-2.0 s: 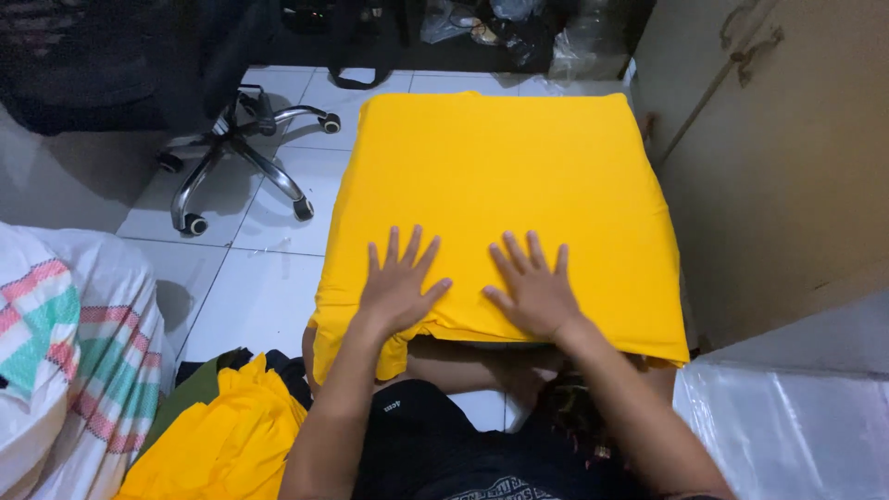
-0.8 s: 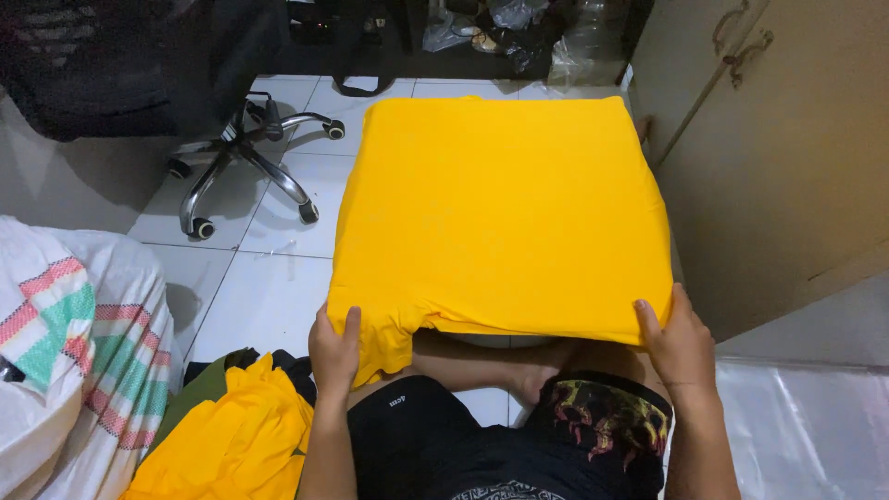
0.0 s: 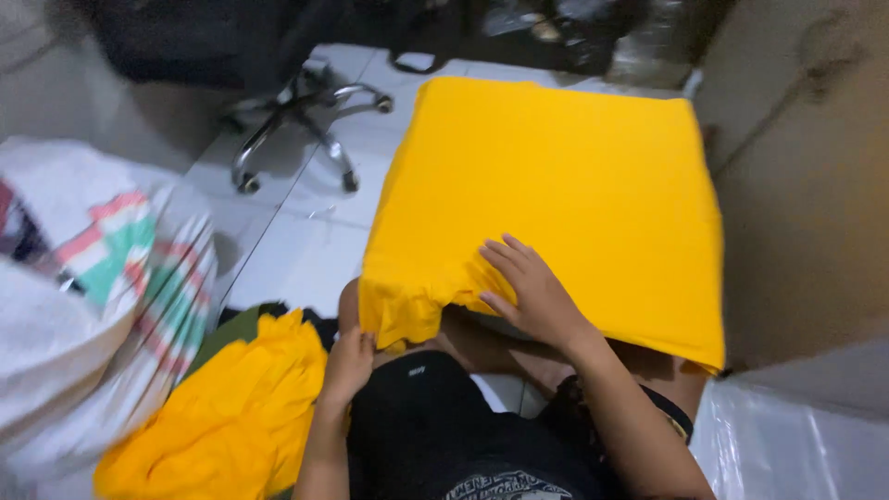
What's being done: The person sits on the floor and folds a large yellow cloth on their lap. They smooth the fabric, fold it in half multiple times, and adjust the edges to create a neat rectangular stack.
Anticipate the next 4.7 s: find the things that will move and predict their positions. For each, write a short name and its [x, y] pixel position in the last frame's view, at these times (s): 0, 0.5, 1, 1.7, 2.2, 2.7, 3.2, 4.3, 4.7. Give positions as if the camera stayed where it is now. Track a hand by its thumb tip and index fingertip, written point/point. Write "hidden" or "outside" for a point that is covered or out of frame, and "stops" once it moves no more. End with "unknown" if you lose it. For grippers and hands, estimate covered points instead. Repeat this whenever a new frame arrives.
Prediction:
yellow T-shirt: [229, 414] [210, 431] [179, 454] [179, 460] [188, 441] [74, 430] [129, 390] [519, 135] [579, 90]
left hand: [371, 332]/[375, 351] [290, 413]/[252, 401] [280, 410]/[276, 409] [297, 402]/[284, 399] [187, 446]/[174, 458] [198, 425]/[183, 438] [333, 375]/[284, 317] [544, 130]/[496, 41] [522, 32]/[540, 36]
right hand: [483, 297]/[478, 250] [338, 398]/[326, 376] [335, 402]/[324, 391] [337, 384]/[324, 376] [338, 343]/[337, 357] [375, 260]/[365, 266] [351, 280]/[335, 267] [570, 69]/[581, 41] [590, 90]/[606, 33]

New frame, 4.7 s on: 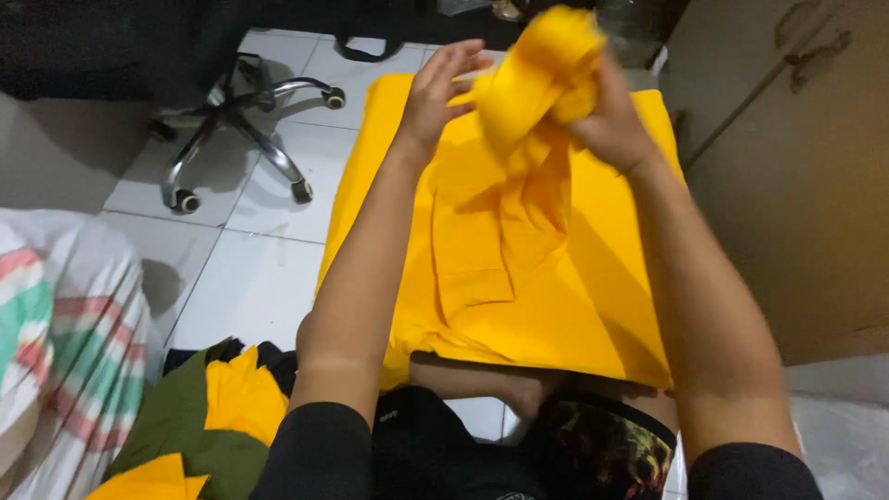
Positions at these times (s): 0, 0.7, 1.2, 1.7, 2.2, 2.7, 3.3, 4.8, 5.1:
yellow T-shirt: [517, 167] [492, 196] [481, 198] [490, 191] [512, 169] [507, 169] [490, 172] [524, 119] [501, 115]
left hand: [458, 48]/[481, 47] [418, 89]/[386, 101] [430, 99]/[384, 66] [445, 132]/[430, 122] [387, 100]/[384, 99] [466, 133]/[464, 125] [410, 251]/[416, 236] [406, 52]/[400, 20] [473, 108]/[463, 80]
right hand: [541, 113]/[555, 48] [556, 134]/[562, 118] [530, 151]/[543, 146] [567, 129]/[570, 126] [619, 131]/[635, 109] [553, 148]/[563, 149] [547, 203]/[553, 199] [646, 96]/[639, 95] [642, 97]/[658, 83]

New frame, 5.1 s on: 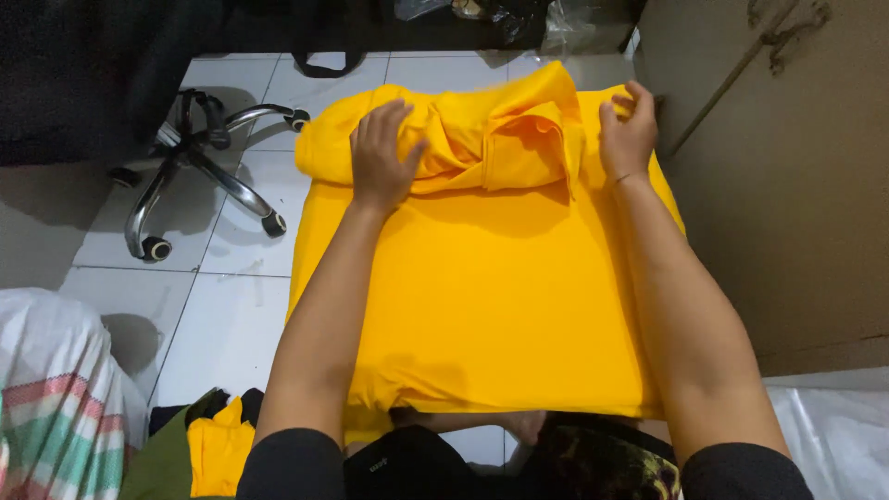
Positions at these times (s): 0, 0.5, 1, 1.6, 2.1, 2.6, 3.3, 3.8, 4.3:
yellow T-shirt: [458, 139] [439, 133] [487, 156] [480, 222] [483, 211] [476, 220] [469, 225] [472, 223] [467, 219]
left hand: [427, 135]/[413, 106] [438, 170]/[447, 165] [402, 185]/[370, 202] [300, 250]/[294, 256] [341, 195]/[319, 189] [308, 216]/[290, 218] [283, 245]/[251, 224] [278, 279]/[291, 293] [272, 278]/[276, 287]
right hand: [609, 100]/[626, 83] [499, 167]/[482, 156] [689, 133]/[685, 120] [739, 249]/[741, 227] [485, 245]/[491, 227] [368, 177]/[358, 155] [342, 149]/[332, 146] [347, 159]/[336, 158] [339, 161]/[334, 155]

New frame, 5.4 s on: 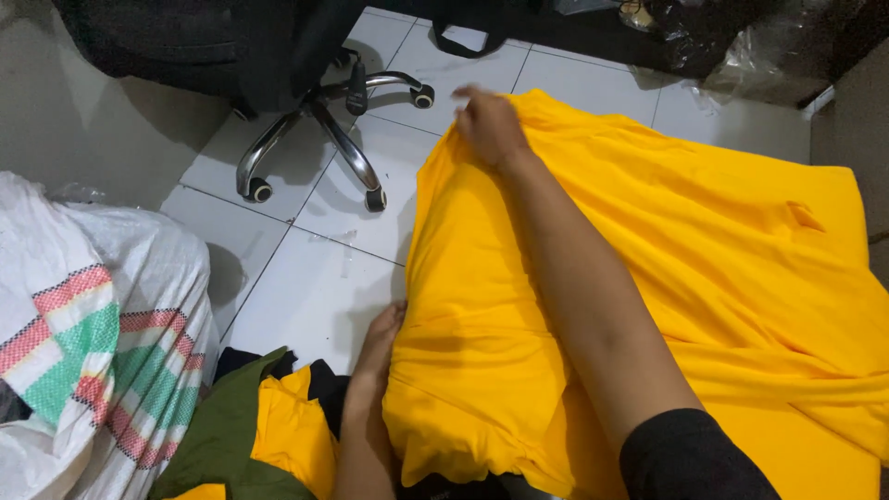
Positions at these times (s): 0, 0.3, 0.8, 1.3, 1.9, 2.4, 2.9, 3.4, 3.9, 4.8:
yellow T-shirt: [611, 271] [621, 280] [634, 288] [641, 284] [640, 283] [644, 275] [643, 273] [633, 276] [626, 278] [614, 271]
left hand: [408, 304]/[418, 301] [456, 214]/[433, 182] [477, 120]/[473, 115] [461, 108]/[459, 120] [470, 98]/[471, 101] [476, 91]/[481, 110] [482, 69]/[480, 71] [478, 104]/[471, 112] [488, 112]/[485, 134] [589, 139]/[591, 122]
right hand: [457, 113]/[454, 96] [529, 94]/[552, 120] [524, 111]/[524, 103] [546, 103]/[563, 126] [565, 107]/[577, 133] [586, 82]/[608, 86] [620, 84]/[640, 54] [606, 110]/[618, 64] [617, 101]/[649, 67] [631, 136]/[646, 106]

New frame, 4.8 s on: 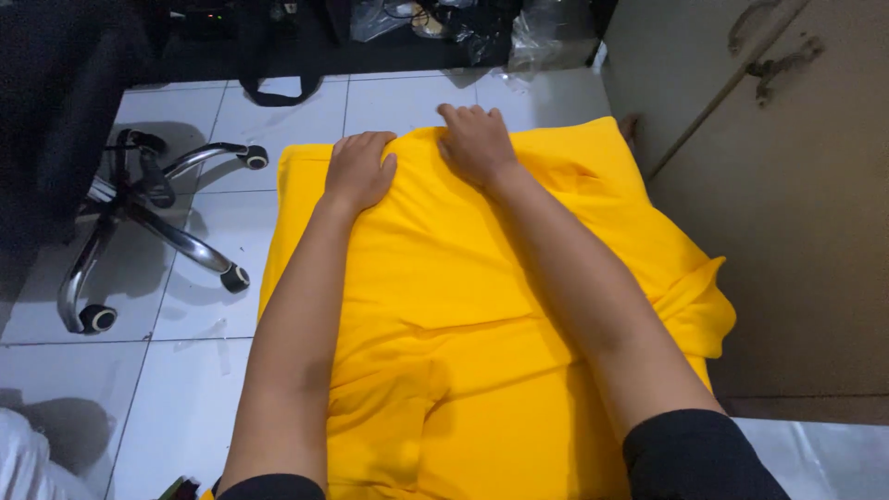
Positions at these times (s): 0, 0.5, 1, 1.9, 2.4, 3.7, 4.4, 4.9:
yellow T-shirt: [472, 264] [474, 262] [478, 256] [477, 259] [473, 255] [481, 308] [493, 368] [487, 345]
left hand: [397, 156]/[397, 139] [396, 157]/[394, 141] [397, 156]/[392, 142] [390, 151]/[385, 144] [383, 141]/[380, 140] [436, 467]/[418, 416] outside [238, 499]/[248, 472]
right hand: [438, 140]/[438, 110] [561, 178]/[577, 176] [631, 123]/[630, 143] [637, 145]/[646, 146] [626, 128]/[638, 129] [699, 345]/[706, 323] [771, 402]/[773, 377] [762, 450]/[724, 433]

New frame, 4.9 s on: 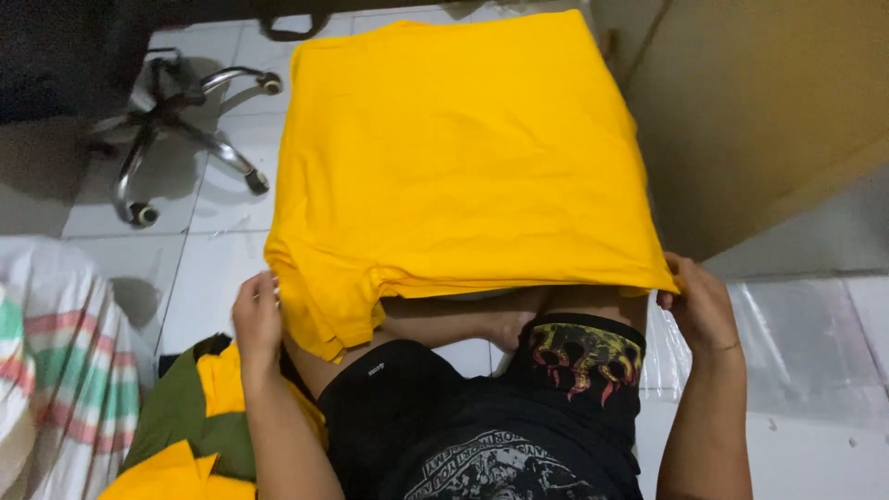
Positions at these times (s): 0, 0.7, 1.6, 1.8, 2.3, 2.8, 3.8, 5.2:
yellow T-shirt: [456, 167] [455, 170] [451, 170] [447, 169] [458, 167] [460, 166] [457, 161] [459, 185]
left hand: [264, 273]/[271, 272] [241, 246]/[247, 247] [209, 291]/[229, 270] [224, 310]/[237, 288] [272, 327]/[291, 313] [294, 349]/[292, 320] [277, 317]/[282, 321] [289, 61]/[291, 72]
right hand: [679, 255]/[655, 256] [669, 247]/[677, 226] [708, 223]/[738, 188] [683, 242]/[702, 214] [691, 246]/[705, 226] [692, 251]/[709, 224] [682, 240]/[692, 215] [592, 21]/[592, 26]

